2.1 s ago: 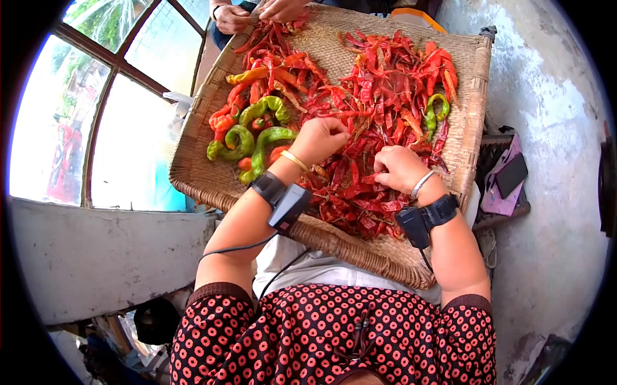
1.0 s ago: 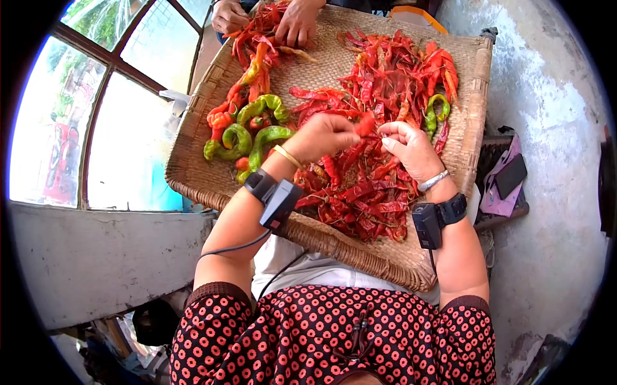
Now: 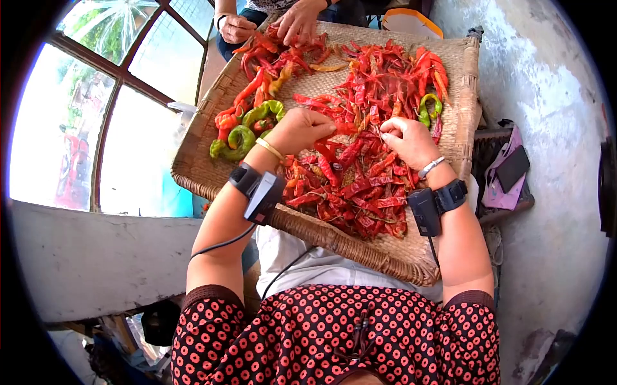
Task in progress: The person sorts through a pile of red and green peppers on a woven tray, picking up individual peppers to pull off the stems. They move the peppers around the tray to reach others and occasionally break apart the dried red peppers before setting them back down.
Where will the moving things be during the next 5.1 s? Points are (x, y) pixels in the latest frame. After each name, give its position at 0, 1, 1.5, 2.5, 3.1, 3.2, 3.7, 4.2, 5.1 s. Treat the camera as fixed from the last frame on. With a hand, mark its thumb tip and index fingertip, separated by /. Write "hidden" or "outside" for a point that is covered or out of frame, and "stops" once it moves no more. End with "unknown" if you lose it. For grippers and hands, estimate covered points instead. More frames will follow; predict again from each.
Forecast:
dried red pepper: (344, 128) (325, 101) (298, 70) hidden hidden hidden hidden hidden hidden
dried red pepper: hidden (345, 156) (320, 138) (342, 140) (307, 82) (298, 75) (296, 82) (296, 82) hidden
left hand: (332, 126)/(328, 131) (309, 109)/(313, 104) (297, 76)/(294, 71) (341, 133)/(333, 132) (302, 89)/(296, 78) (302, 92)/(291, 74) (337, 133)/(342, 117) (348, 137)/(353, 121) (356, 152)/(358, 146)
right hand: (385, 133)/(385, 128) (357, 150)/(358, 144) (327, 143)/(332, 142) (343, 160)/(347, 155) (373, 118)/(375, 113) (378, 123)/(382, 110) (380, 138)/(383, 132) (376, 138)/(378, 133) (370, 124)/(365, 117)

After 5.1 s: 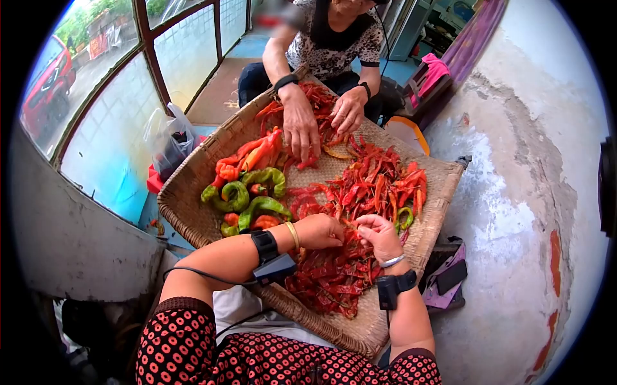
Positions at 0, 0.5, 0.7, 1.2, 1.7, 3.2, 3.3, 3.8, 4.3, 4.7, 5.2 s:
brownish dried pepper: hidden hidden hidden hidden (345, 218) (303, 139) (307, 137) (307, 137) (307, 137) hidden hidden
dried red pepper: hidden hidden hidden hidden hidden hidden hidden (344, 225) (354, 226) (344, 204) (316, 158)
left hand: (338, 244)/(340, 239) (350, 245)/(360, 226) (348, 241)/(349, 239) (324, 173)/(321, 163) (336, 227)/(346, 209) (311, 157)/(305, 150) (324, 186)/(321, 171) (335, 229)/(342, 219) (356, 233)/(356, 226) (348, 181)/(346, 187) (365, 233)/(364, 233)
right hand: (359, 227)/(357, 219) (357, 234)/(354, 226) (363, 225)/(361, 217) (369, 217)/(377, 201) (350, 228)/(353, 208) (361, 216)/(372, 195) (359, 219)/(370, 196) (349, 232)/(350, 222) (362, 221)/(363, 217) (360, 225)/(359, 220) (367, 216)/(365, 212)

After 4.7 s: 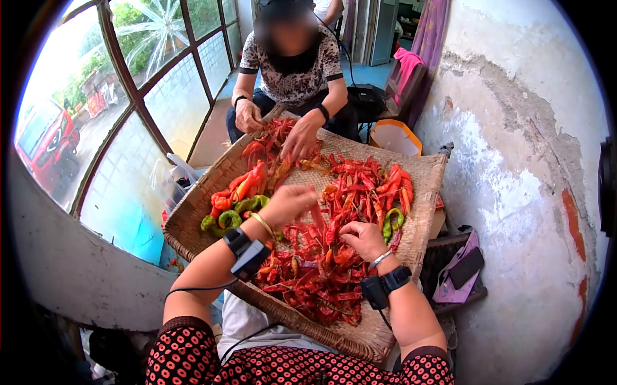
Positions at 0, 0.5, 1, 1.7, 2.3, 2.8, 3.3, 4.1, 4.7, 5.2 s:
dried red pepper: (317, 216) (289, 179) hidden hidden hidden hidden hidden hidden hidden hidden
dried red pepper: hidden (350, 242) (306, 172) hidden hidden hidden hidden hidden hidden hidden
dried red pepper: hidden hidden hidden (338, 235) (349, 233) (298, 173) (282, 176) stops
orange-red dried pepper: hidden hidden hidden hidden hidden hidden hidden (346, 242) (339, 220) hidden
left hand: (315, 194)/(317, 200) (348, 240)/(349, 240) (312, 185)/(316, 191) (328, 233)/(331, 225) (345, 244)/(344, 234) (304, 177)/(308, 177) (328, 232)/(332, 223) (327, 220)/(327, 210) (330, 221)/(331, 220) (304, 220)/(301, 205)
right hand: (342, 233)/(342, 228) (349, 223)/(346, 220) (350, 222)/(356, 210) (344, 234)/(347, 228) (352, 223)/(350, 208) (346, 232)/(352, 214) (338, 247)/(340, 233) (349, 235)/(348, 233) (353, 226)/(351, 225) (342, 257)/(342, 242)

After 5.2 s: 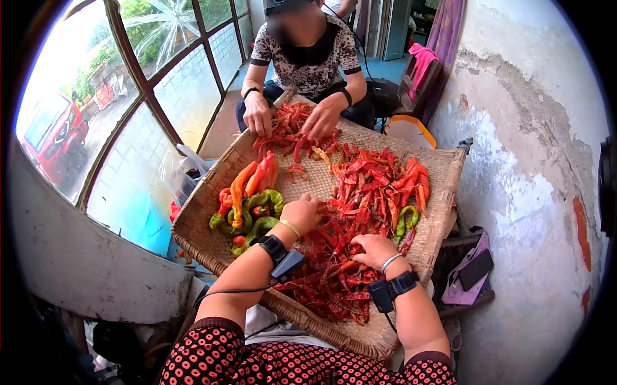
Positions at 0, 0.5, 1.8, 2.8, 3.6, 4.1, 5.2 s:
small orange-red pepper: hidden hidden (358, 227) (293, 174) (298, 175) stops
dried red pepper: hidden hidden hidden hidden hidden (350, 238) (344, 222)
left hand: (316, 216)/(314, 201) (331, 204)/(334, 198) (360, 229)/(356, 238) (287, 184)/(280, 175) (344, 244)/(344, 236) (349, 228)/(348, 225) (335, 213)/(337, 208)
right hand: (354, 255)/(355, 240) (358, 250)/(358, 243) (364, 222)/(362, 218) (355, 255)/(357, 242) (358, 257)/(359, 251) (357, 241)/(359, 236) (356, 260)/(356, 254)

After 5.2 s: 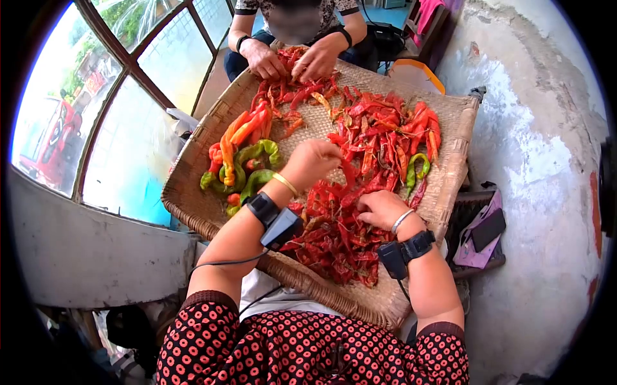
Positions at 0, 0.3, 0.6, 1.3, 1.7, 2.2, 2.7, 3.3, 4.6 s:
dried red pepper: (347, 171) (281, 114) hidden hidden hidden hidden hidden hidden hidden
slender orange-red pepper: hidden hidden (382, 212) (371, 193) (377, 176) hidden hidden hidden hidden
left hand: (336, 161)/(338, 156) (293, 113)/(276, 101) (365, 238)/(375, 230) (346, 208)/(350, 197) (355, 190)/(357, 172) (352, 164)/(353, 166) (334, 148)/(333, 134) (363, 180)/(363, 169) (361, 199)/(364, 190)
right hand: (362, 214)/(362, 208) (376, 187)/(382, 182) (384, 190)/(389, 172) (387, 170)/(387, 158) (378, 178)/(377, 160) (391, 167)/(385, 160) (378, 183)/(386, 170) (388, 172)/(388, 151) (368, 199)/(372, 195)

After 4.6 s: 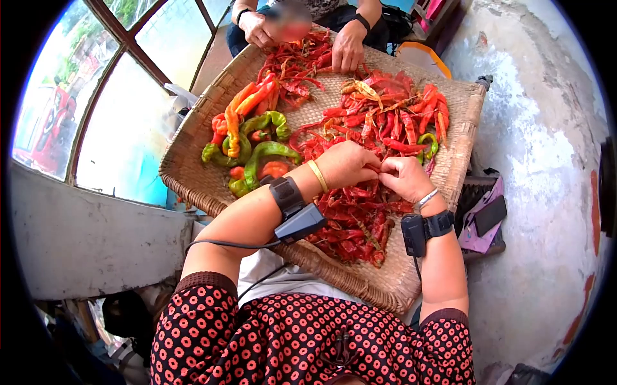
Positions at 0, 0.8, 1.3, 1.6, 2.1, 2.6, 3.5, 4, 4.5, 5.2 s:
dried red pepper: hidden hidden (355, 166) (361, 169) (357, 119) hidden hidden hidden hidden hidden
flat dried red pepper: hidden hidden hidden hidden hidden hidden (387, 173) (374, 168) hidden hidden
left hand: (374, 174)/(376, 165) (341, 123)/(341, 107) (348, 166)/(355, 157) (349, 173)/(355, 164) (347, 133)/(344, 135) (349, 173)/(357, 161) (353, 134)/(358, 127) (371, 187)/(365, 193) (351, 146)/(354, 136) (351, 173)/(358, 166)
right hand: (380, 175)/(383, 171) (379, 158)/(382, 151) (366, 188)/(363, 183) (383, 180)/(376, 171) (398, 147)/(394, 150) (376, 178)/(379, 163) (397, 161)/(388, 151) (390, 153)/(384, 146) (370, 169)/(377, 166) (395, 129)/(406, 116)

